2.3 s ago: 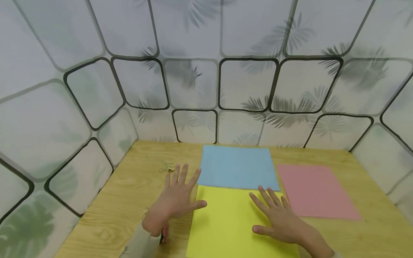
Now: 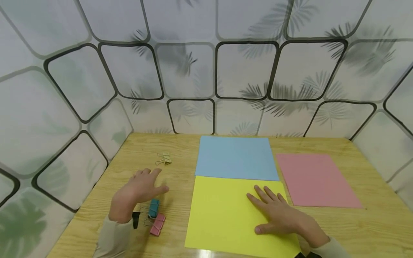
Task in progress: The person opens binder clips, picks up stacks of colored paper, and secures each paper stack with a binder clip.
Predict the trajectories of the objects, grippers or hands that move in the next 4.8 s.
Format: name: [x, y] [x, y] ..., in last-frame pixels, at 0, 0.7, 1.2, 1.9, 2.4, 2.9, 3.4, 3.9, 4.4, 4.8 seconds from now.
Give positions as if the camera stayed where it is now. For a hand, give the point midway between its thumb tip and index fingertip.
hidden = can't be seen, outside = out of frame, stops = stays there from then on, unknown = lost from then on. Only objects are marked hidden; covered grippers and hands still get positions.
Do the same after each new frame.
blue binder clip: [154, 209] [154, 209] [154, 209] [152, 212] [153, 211] [153, 205] [152, 200] [153, 200] [156, 192] [158, 175]
left hand: [165, 179] [157, 189] [155, 201] [155, 204] [155, 207] unknown

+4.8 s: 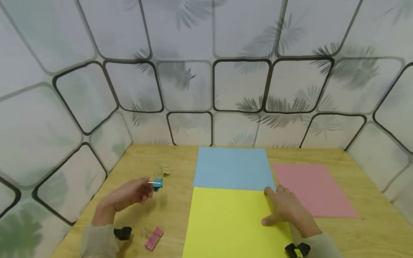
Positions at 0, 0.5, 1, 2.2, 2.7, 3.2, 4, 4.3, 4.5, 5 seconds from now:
blue binder clip: [157, 184] [151, 162] [145, 158] [145, 158] [145, 158] [147, 159] stops
left hand: [153, 183] [150, 166] [147, 163] [148, 164] [148, 164] [150, 164] [149, 164] [150, 164] stops

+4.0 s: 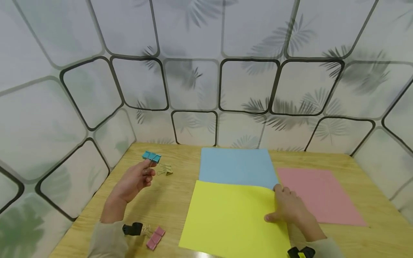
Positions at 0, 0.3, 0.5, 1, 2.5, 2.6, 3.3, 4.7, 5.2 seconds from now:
blue binder clip: [152, 157] [152, 157] [153, 157] [154, 158] [154, 157] [154, 157] [155, 156] [159, 145] [171, 150]
yellow paper stack: [236, 219] [236, 219] [236, 219] [237, 218] [242, 215] [242, 214] [241, 205] [260, 163] [277, 153]
left hand: [153, 162] [154, 163] [155, 163] [157, 163] [155, 161] [156, 161] [157, 161] [158, 152] [166, 151]
right hand: [268, 204] [267, 204] [268, 203] [268, 204] [277, 195] [277, 194] [277, 186] [305, 148] [326, 146]

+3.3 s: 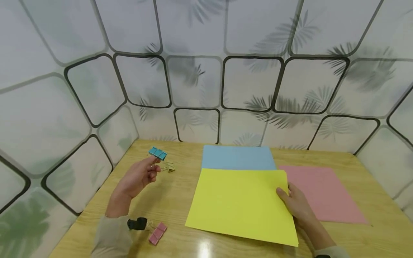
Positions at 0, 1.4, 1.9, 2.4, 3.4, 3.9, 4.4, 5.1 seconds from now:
blue binder clip: [158, 153] [161, 143] [174, 148] [180, 146] [194, 152] [196, 154] stops
yellow paper stack: [243, 203] [261, 161] [279, 151] [270, 161] [268, 165] [266, 168] stops
left hand: [160, 158] [161, 149] [168, 149] [174, 146] [189, 149] [190, 152] stops
right hand: [279, 185] [308, 146] [329, 145] [319, 145] [318, 145] [313, 146] stops

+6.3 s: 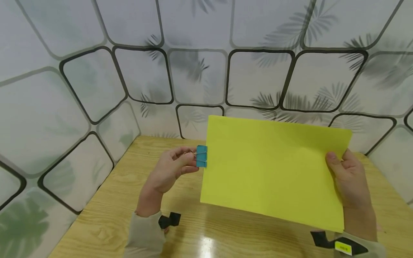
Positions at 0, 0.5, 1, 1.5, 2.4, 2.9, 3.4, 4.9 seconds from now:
yellow paper stack: [272, 171] [273, 170] [273, 170] [271, 170] [272, 170] [270, 170] [267, 168] [262, 166]
right hand: [325, 148] [328, 149] [328, 150] [326, 150] [326, 150] [325, 149] [322, 149] [317, 149]

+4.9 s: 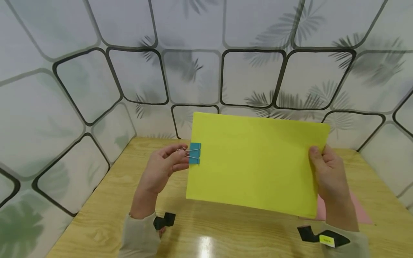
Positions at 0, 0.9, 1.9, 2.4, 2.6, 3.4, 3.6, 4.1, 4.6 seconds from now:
blue binder clip: [194, 153] [193, 154] [192, 154] [189, 154] [189, 155] stops
yellow paper stack: [256, 163] [254, 164] [251, 164] [247, 165] [247, 166] stops
left hand: [186, 149] [185, 150] [183, 149] [181, 149] [180, 150] stops
right hand: [308, 146] [306, 147] [303, 148] [299, 152] [297, 153] [299, 152] [300, 151] [295, 162] [298, 159]

